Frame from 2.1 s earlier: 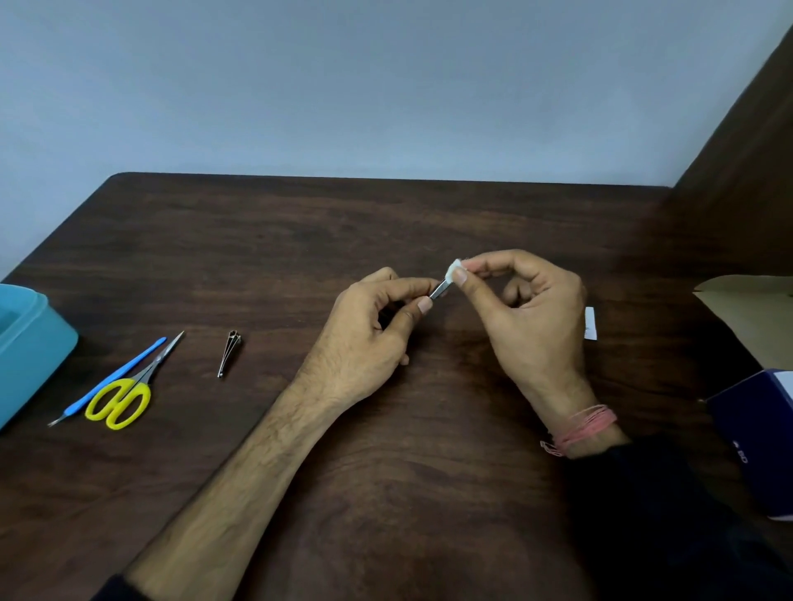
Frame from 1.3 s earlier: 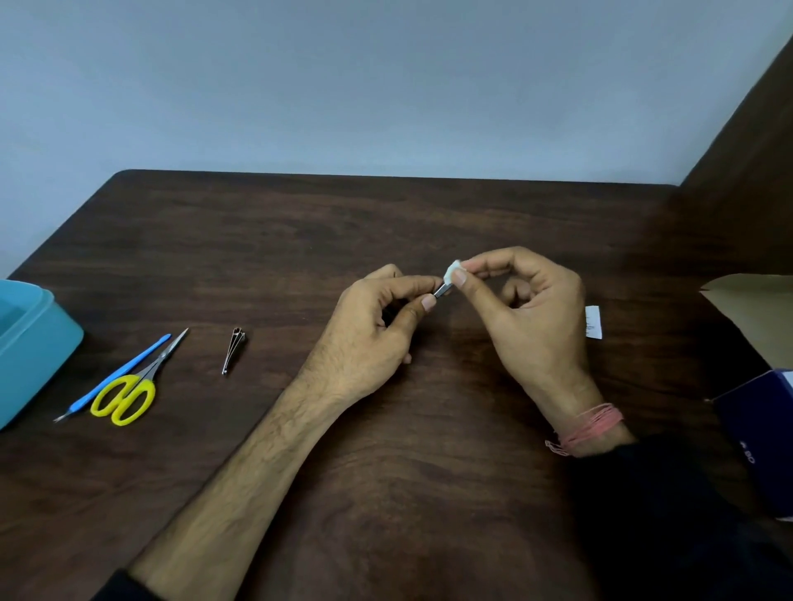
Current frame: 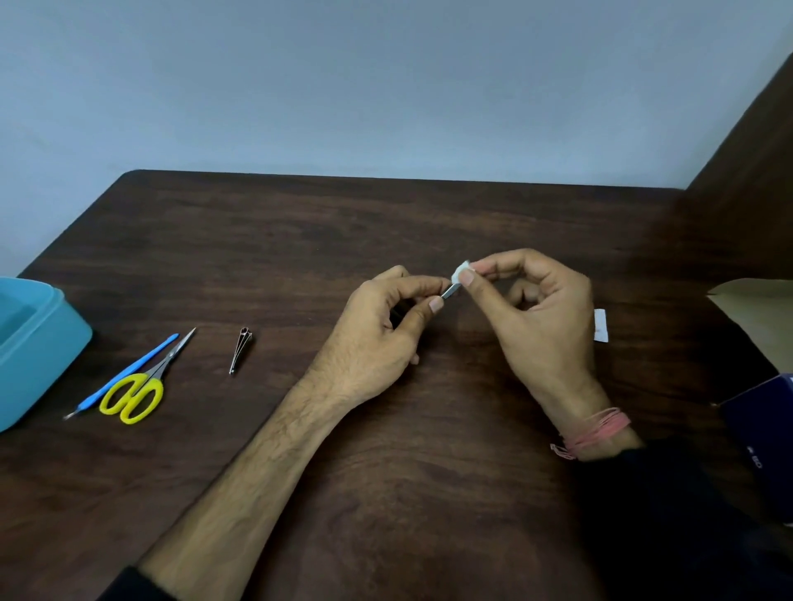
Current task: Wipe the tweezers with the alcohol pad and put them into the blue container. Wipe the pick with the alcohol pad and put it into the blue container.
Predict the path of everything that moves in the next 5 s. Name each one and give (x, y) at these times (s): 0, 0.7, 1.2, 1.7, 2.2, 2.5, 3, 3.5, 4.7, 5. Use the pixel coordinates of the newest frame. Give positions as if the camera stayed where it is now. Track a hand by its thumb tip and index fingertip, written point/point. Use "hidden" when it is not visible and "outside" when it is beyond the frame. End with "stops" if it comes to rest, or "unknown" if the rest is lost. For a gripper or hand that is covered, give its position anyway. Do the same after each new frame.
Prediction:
metal tweezers: (451, 290) (464, 274) (399, 277) outside outside outside outside outside hidden hidden
white alcohol pad: (462, 270) (505, 246) (460, 277) (119, 347) (76, 383) (128, 389) (152, 390) (155, 394) (424, 320) (469, 282)
blue pick with metal tip: (121, 375) (121, 375) (121, 375) (121, 375) (121, 375) (121, 375) (121, 375) (124, 369) (382, 326) (410, 277)
left hand: (431, 301)/(448, 285) (437, 297)/(449, 283) (388, 311)/(390, 304) outside outside outside outside (61, 405)/(50, 385) (356, 328)/(356, 330) (376, 266)/(373, 273)
right hand: (473, 269)/(482, 272) (512, 254)/(524, 249) (466, 284)/(470, 267) (127, 345)/(130, 328) (85, 380)/(82, 368) (138, 383)/(130, 373) (159, 385)/(157, 372) (163, 388)/(156, 379) (428, 323)/(425, 310) (475, 286)/(477, 277)

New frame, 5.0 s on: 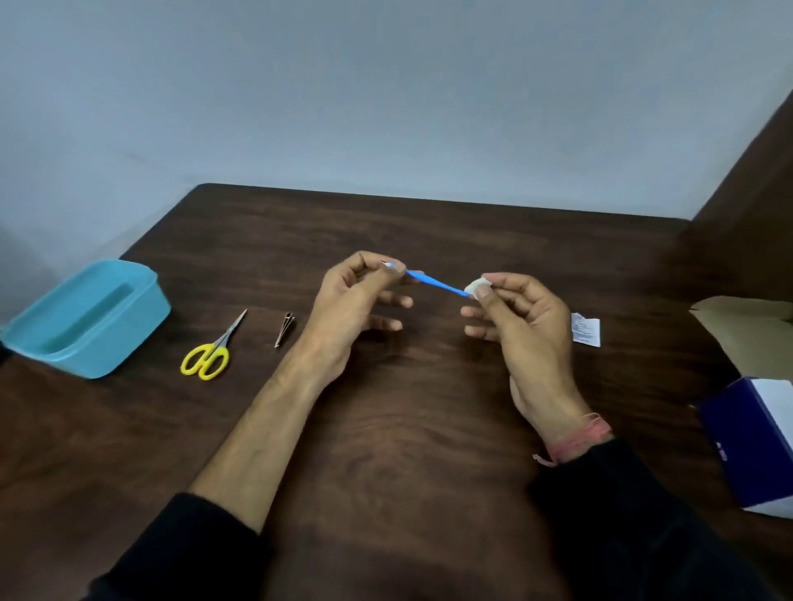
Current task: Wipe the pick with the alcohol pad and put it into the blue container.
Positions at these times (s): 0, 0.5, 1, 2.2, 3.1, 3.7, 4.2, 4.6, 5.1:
blue pick with metal tip: (428, 280) (417, 273) (422, 276) (426, 279) (441, 295) (450, 293) (451, 304) stops
left hand: (399, 268)/(397, 272) (390, 263)/(388, 269) (395, 265)/(393, 271) (397, 269)/(394, 274) (420, 296)/(411, 305) (435, 300)/(444, 299) (443, 310)/(453, 306) (439, 304)/(452, 315) (436, 302)/(446, 320)
right hand: (481, 289)/(484, 282) (479, 298)/(482, 297) (478, 299)/(479, 300) (492, 291)/(481, 285) (488, 285)/(484, 284) (491, 291)/(482, 276) (481, 289)/(481, 285) stops

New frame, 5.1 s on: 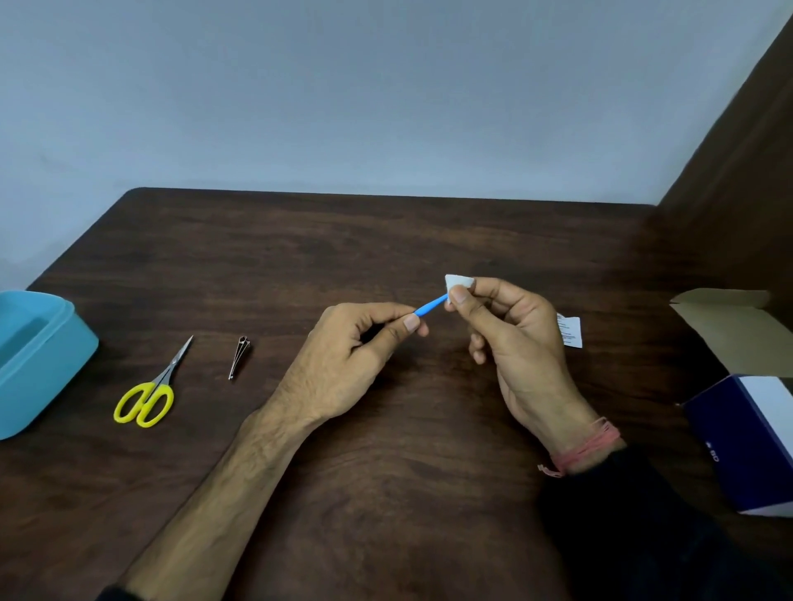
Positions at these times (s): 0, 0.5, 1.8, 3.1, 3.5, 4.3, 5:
left hand: (410, 315)/(421, 333) (410, 313)/(424, 330) (407, 307)/(425, 330) (412, 322)/(423, 305) (414, 319)/(425, 305) (416, 317)/(431, 306) (408, 315)/(426, 331)
right hand: (461, 296)/(457, 294) (462, 296)/(457, 296) (469, 292)/(462, 288) (467, 295)/(460, 286) stops

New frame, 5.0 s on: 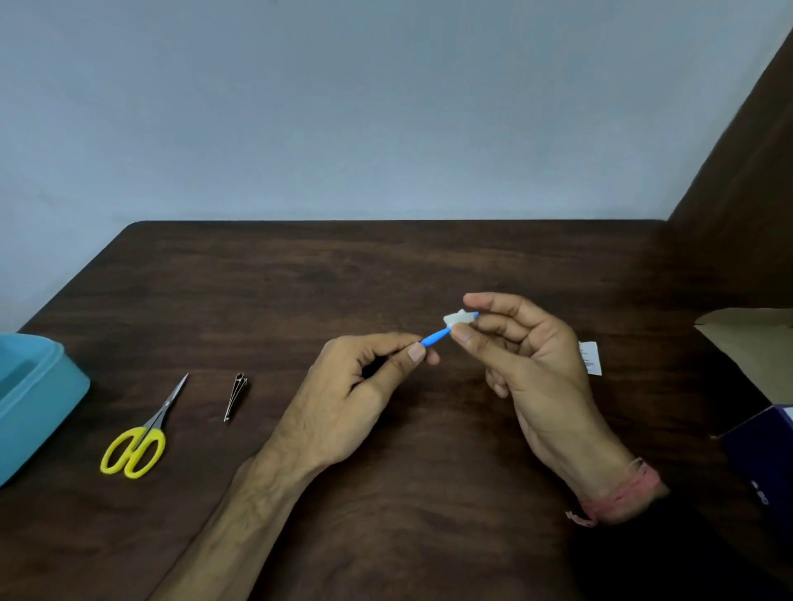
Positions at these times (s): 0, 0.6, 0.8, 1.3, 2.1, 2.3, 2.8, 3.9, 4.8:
white alcohol pad: (460, 318) (468, 313) (464, 316) (458, 317) (453, 324) (451, 324) (448, 329) (450, 327) (443, 332)
left hand: (412, 346)/(432, 363) (410, 347)/(432, 358) (414, 348)/(435, 347) (415, 350)/(436, 337) (416, 351)/(436, 347) (418, 351)/(438, 345) (422, 348)/(441, 351) (424, 347)/(439, 353) (412, 346)/(434, 351)
right hand: (464, 335)/(468, 307) (470, 327)/(481, 305) (466, 331)/(478, 307) (463, 333)/(476, 308) (457, 337)/(472, 305) (454, 339)/(472, 305) (451, 341)/(470, 302) stops

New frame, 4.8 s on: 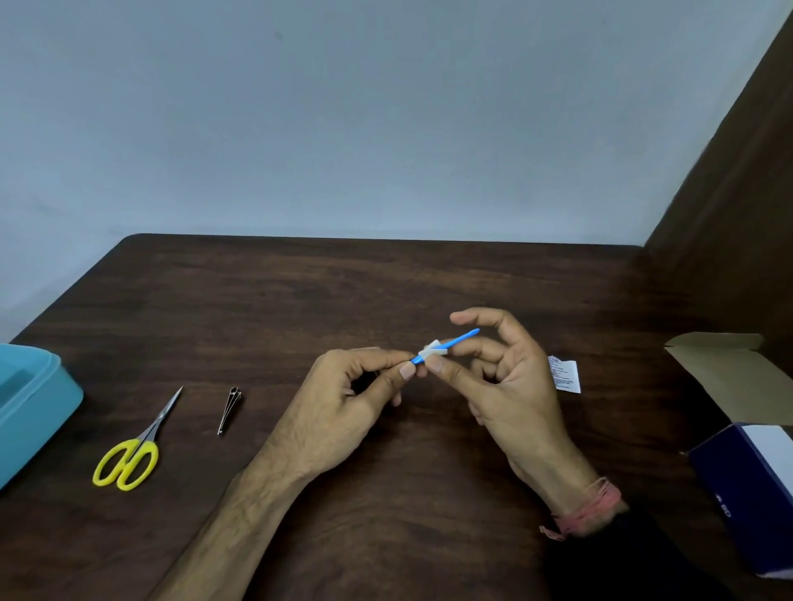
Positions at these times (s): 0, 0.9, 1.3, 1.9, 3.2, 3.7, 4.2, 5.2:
white alcohol pad: (432, 349) (429, 352) (437, 346) (426, 354) (437, 341) (433, 347) (424, 354) (442, 336)
left hand: (403, 363)/(423, 368) (409, 364)/(427, 367) (402, 362)/(422, 361) (405, 367)/(418, 383) (404, 363)/(413, 362) (405, 366)/(412, 369) (413, 379)/(410, 373) (415, 386)/(407, 378)
right hand: (435, 360)/(458, 324) (430, 364)/(452, 326) (437, 357)/(463, 324) (429, 361)/(458, 320) (436, 351)/(467, 317) (435, 353)/(464, 319) (425, 361)/(455, 325) (444, 346)/(480, 315)

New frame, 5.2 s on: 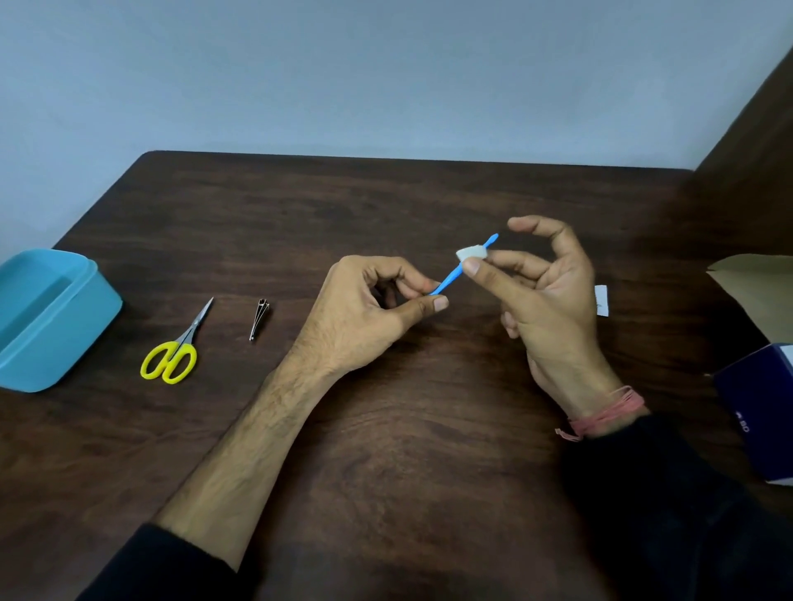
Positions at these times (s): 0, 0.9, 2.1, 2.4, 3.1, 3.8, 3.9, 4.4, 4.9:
white alcohol pad: (471, 253) (481, 251) (460, 266) (459, 263) (475, 255) (498, 240) (478, 252) (472, 254) (471, 255)
blue pick with metal tip: (454, 275) (458, 276) (464, 265) (463, 263) (452, 271) (455, 270) (455, 270) (460, 270) (468, 260)
left hand: (440, 303)/(432, 295) (438, 302)/(434, 297) (433, 282)/(448, 270) (431, 283)/(441, 271) (427, 275)/(432, 307) (429, 277)/(437, 306) (430, 280)/(439, 302) (436, 291)/(443, 282) (426, 274)/(441, 287)
right hand: (472, 262)/(512, 232) (483, 261)/(520, 232) (467, 274)/(461, 260) (469, 272)/(472, 275) (482, 260)/(473, 257) (502, 248)/(493, 246) (488, 256)/(481, 253) (476, 263)/(476, 260) (478, 262)/(472, 255)

